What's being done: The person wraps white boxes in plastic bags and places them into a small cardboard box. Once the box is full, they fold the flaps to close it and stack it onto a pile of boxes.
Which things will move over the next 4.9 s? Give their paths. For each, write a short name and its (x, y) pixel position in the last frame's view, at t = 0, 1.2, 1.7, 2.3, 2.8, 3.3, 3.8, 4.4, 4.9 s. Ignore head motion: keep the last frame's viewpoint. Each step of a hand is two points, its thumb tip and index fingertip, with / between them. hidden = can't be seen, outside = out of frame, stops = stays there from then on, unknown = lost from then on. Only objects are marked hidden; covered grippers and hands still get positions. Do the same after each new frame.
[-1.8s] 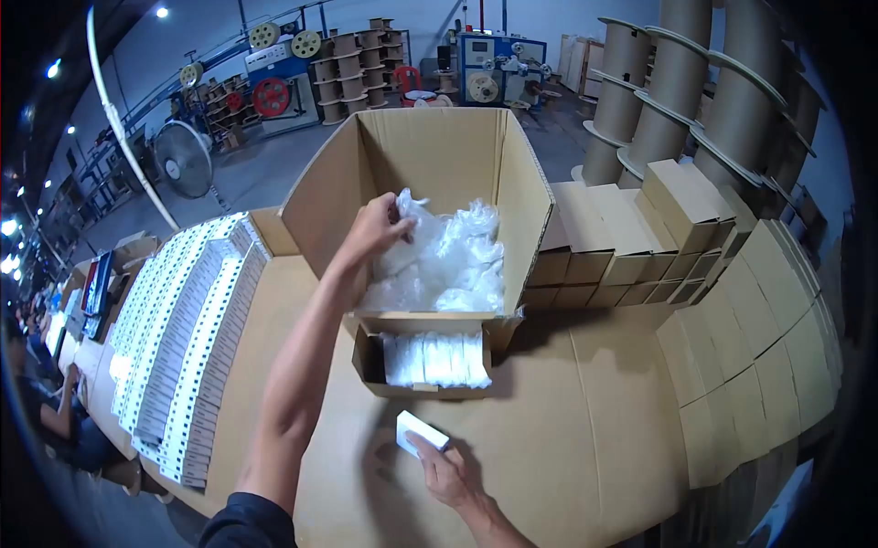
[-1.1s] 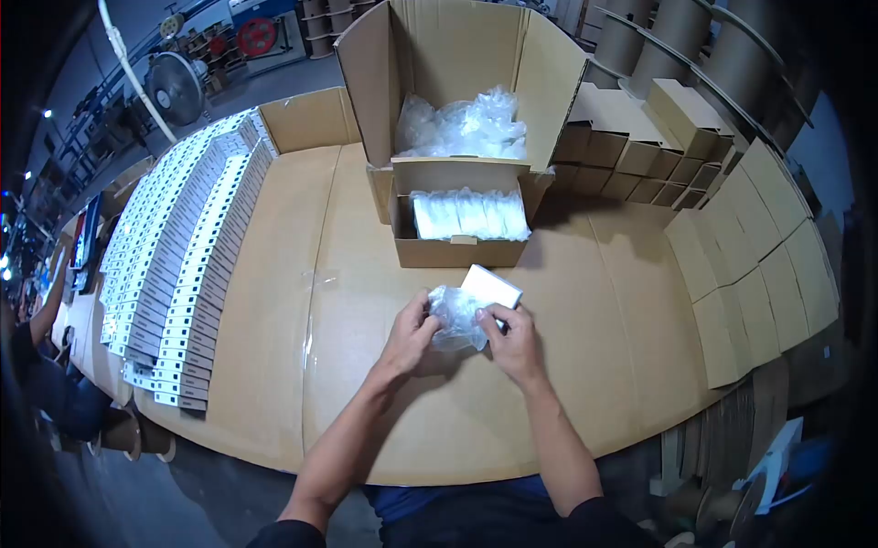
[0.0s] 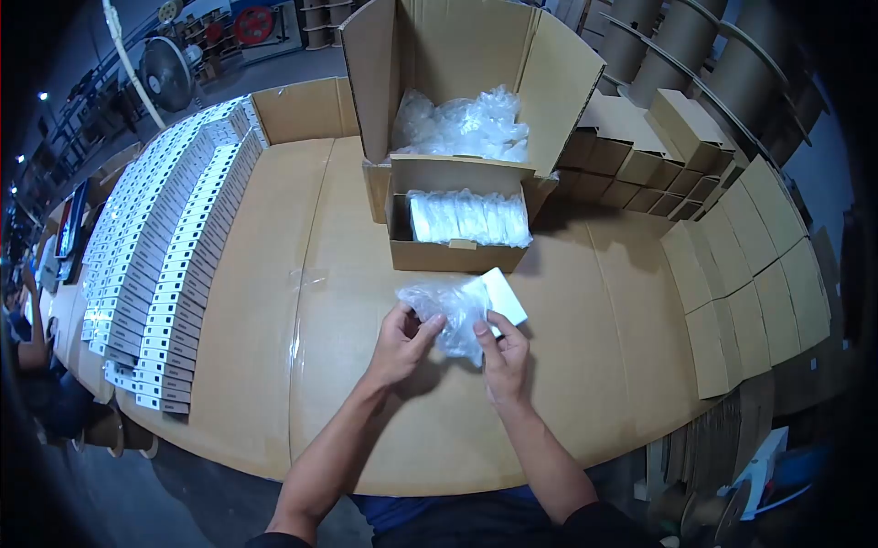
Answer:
white square box with logo: (495, 301) (500, 296) (495, 300) (492, 303) (473, 320) (484, 301) (476, 258) (482, 297) (450, 308)
clear plastic bag: (447, 314) (446, 326) (444, 346) (448, 338) (433, 318) (430, 314) (448, 332) (447, 333) (444, 343)
left hand: (442, 317)/(439, 300) (440, 322)/(427, 282) (435, 324)/(434, 312) (438, 319)/(439, 311) (408, 278)/(400, 275) (439, 342)/(414, 285) (449, 350)/(440, 311) (454, 349)/(447, 314) (443, 329)/(440, 314)
right hand: (478, 321)/(472, 314) (481, 321)/(483, 322) (474, 321)/(480, 320) (464, 331)/(479, 322) (448, 357)/(458, 339) (462, 333)/(468, 326) (479, 288)/(520, 249) (496, 295)/(512, 267) (478, 291)/(477, 281)

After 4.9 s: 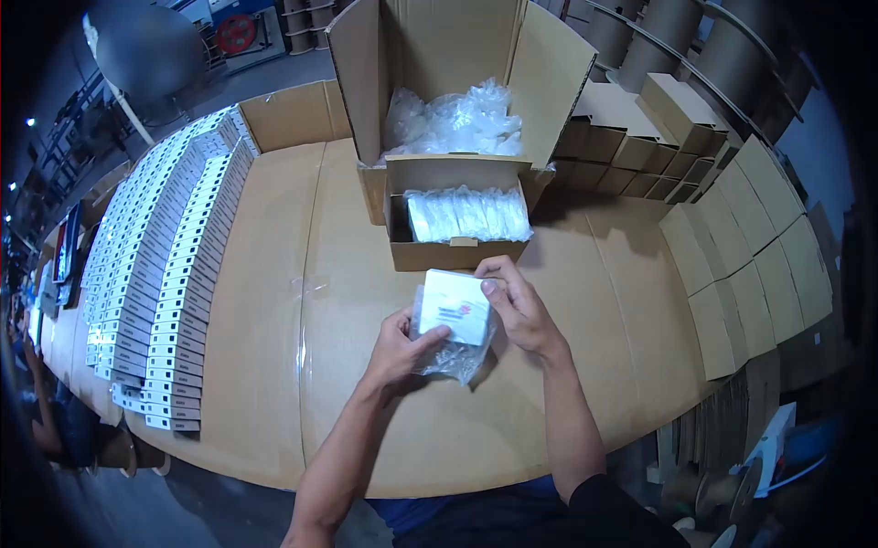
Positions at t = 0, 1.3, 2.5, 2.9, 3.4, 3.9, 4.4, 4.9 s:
white square box with logo: (456, 307) (450, 355) (449, 350) (440, 357) (415, 193) (399, 216) stops
clear plastic bag: (451, 342) (450, 357) (450, 348) (440, 357) (418, 189) (399, 216) stops
white square box with logo: hidden hidden hidden hidden hidden hidden (202, 137) (347, 302)
left hand: (449, 328)/(445, 313) (437, 366)/(434, 348) (438, 366)/(442, 342) (424, 369)/(422, 335) (223, 181)/(218, 165) (197, 148)/(199, 134) (208, 136)/(208, 135) (348, 345)/(337, 329)
right hand: (482, 288)/(481, 278) (471, 360)/(465, 351) (490, 356)/(491, 322) (478, 364)/(468, 350) (434, 224)/(445, 202) (395, 236)/(400, 224) (378, 266)/(394, 226) (360, 324)/(383, 279)

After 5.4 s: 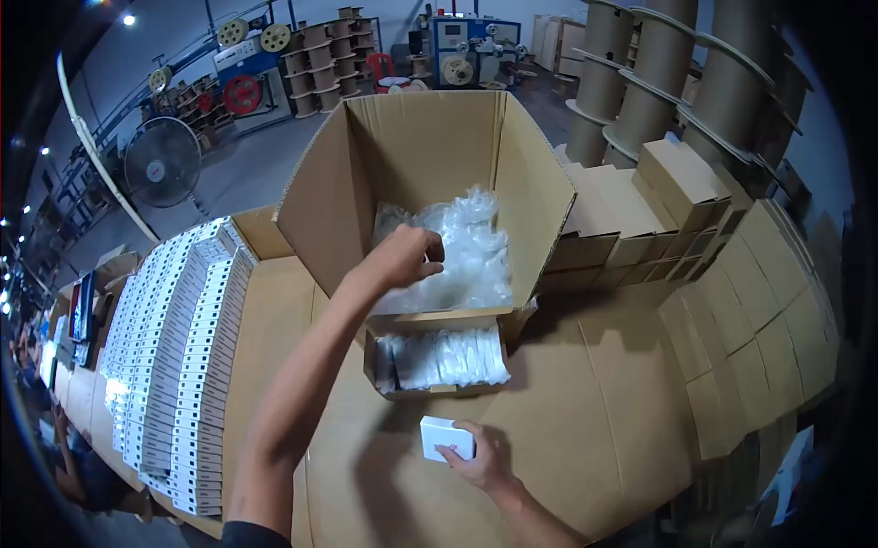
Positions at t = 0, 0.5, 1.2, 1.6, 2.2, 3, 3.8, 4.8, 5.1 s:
white square box with logo: (446, 440) (450, 434) (453, 442) (445, 464) (462, 432) (438, 448) (429, 468) (444, 462) (450, 456)
clear plastic bag: hidden hidden (416, 403) (407, 459) (428, 448) (413, 460) (413, 461) (409, 455) (412, 449)
left hand: (441, 277)/(440, 256) (402, 268)/(421, 249) (409, 397)/(396, 392) (396, 441)/(388, 444) (417, 453)/(410, 442) (376, 425)/(390, 418) (384, 428)/(375, 422) (373, 423)/(359, 393) (420, 466)/(409, 441)
right hand: (439, 448)/(457, 422) (437, 446)/(460, 417) (449, 462)/(445, 443) (436, 471)/(444, 469) (448, 443)/(451, 443) (433, 462)/(435, 449) (429, 469)/(433, 462) (434, 470)/(445, 468) (439, 468)/(444, 459)

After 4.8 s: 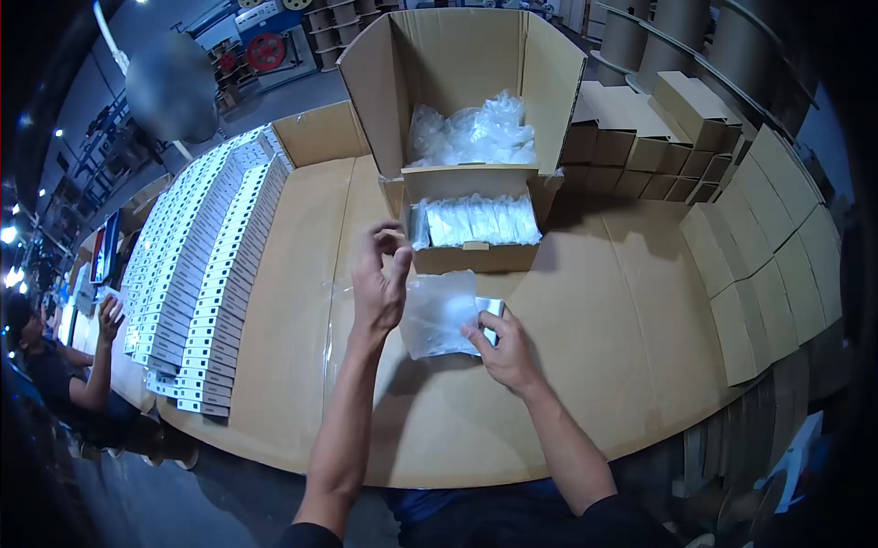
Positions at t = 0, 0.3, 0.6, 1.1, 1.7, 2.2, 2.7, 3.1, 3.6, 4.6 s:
white square box with logo: (475, 323) (482, 314) (519, 252) (478, 280) (460, 291) (466, 315) (464, 328) (466, 328) (466, 343) (459, 365)
clear plastic bag: (439, 314) (444, 303) (458, 321) (461, 325) (459, 329) (465, 319) (464, 329) (467, 322) (466, 343) (456, 366)
left hand: (408, 244)/(396, 225) (451, 320)/(440, 296) (460, 331)/(452, 311) (463, 330)/(458, 301) (442, 298)/(453, 297) (427, 296)/(441, 269) (424, 295)/(442, 273) (452, 319)/(456, 302) (435, 325)/(438, 311) (433, 346)/(421, 337)
right hand: (464, 331)/(475, 333) (470, 325)/(475, 320) (533, 264)/(553, 231) (492, 278)/(510, 255) (492, 289)/(498, 271) (504, 311)/(502, 303) (503, 317)/(500, 311) (495, 325)/(496, 302) (482, 336)/(474, 329) (487, 370)/(478, 359)

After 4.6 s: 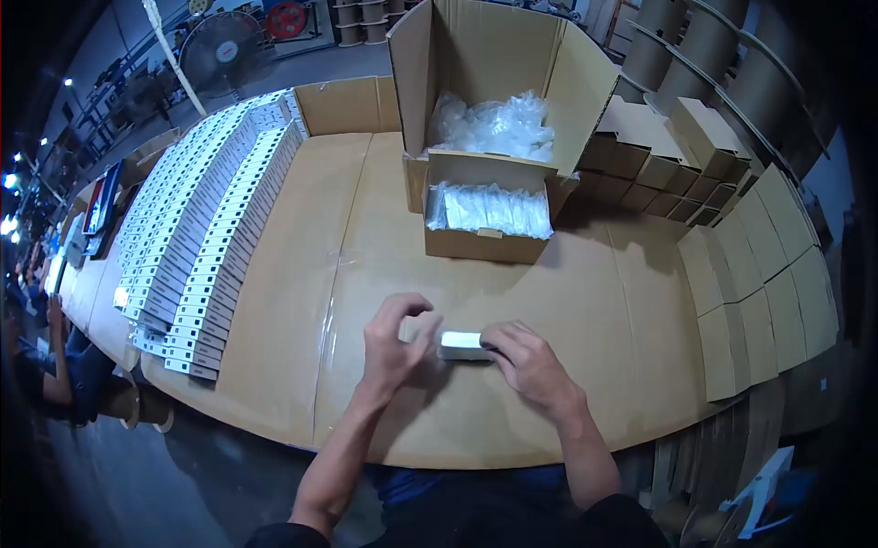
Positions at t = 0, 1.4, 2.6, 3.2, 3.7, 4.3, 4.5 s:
white square box with logo: (466, 345) (443, 188) (430, 202) hidden hidden hidden hidden
clear plastic bag: (464, 345) (445, 186) (430, 202) hidden hidden hidden hidden
small brown cardboard box with lid: (487, 219) (487, 219) (487, 214) (487, 271) (482, 318) stops
left hand: (443, 324)/(433, 314) (424, 208)/(421, 202) (432, 200)/(413, 202) (410, 261)/(400, 276) (443, 357)/(404, 293) (465, 355)/(421, 250) (472, 348)/(419, 251)
right hand: (493, 352)/(486, 341) (447, 209)/(459, 201) (421, 243)/(444, 201) (565, 264)/(559, 272) (536, 376)/(566, 319) (506, 360)/(548, 299) (500, 353)/(549, 297)

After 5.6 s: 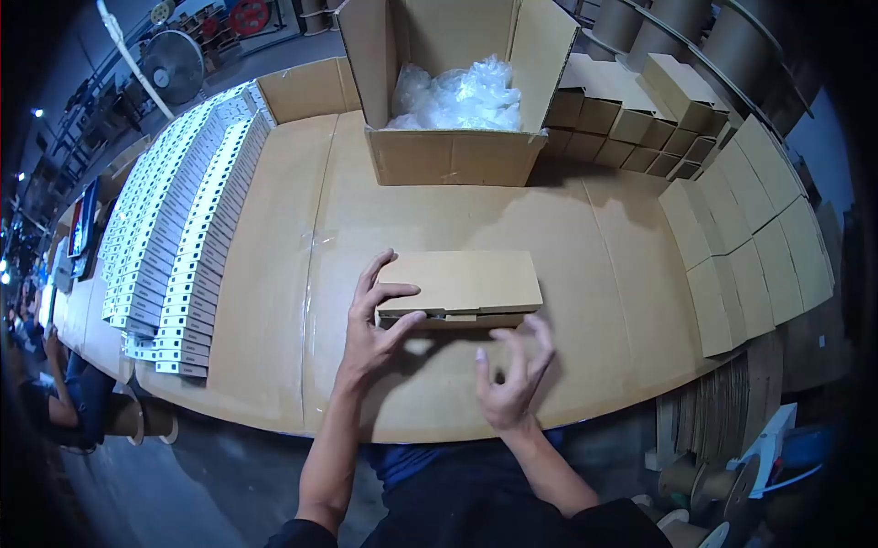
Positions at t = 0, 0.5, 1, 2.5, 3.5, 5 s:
small brown cardboard box with lid: (460, 288) (456, 282) (459, 280) (456, 272) (451, 257) (728, 203)
left hand: (424, 314)/(415, 289) (411, 305)/(418, 282) (407, 299)/(406, 286) (445, 308)/(447, 301) (431, 281)/(411, 258) (712, 111)/(702, 96)
right hand: (478, 354)/(499, 332) (471, 323)/(485, 311) (471, 333)/(478, 320) (476, 312)/(473, 303) (481, 307)/(471, 239) (723, 226)/(737, 214)

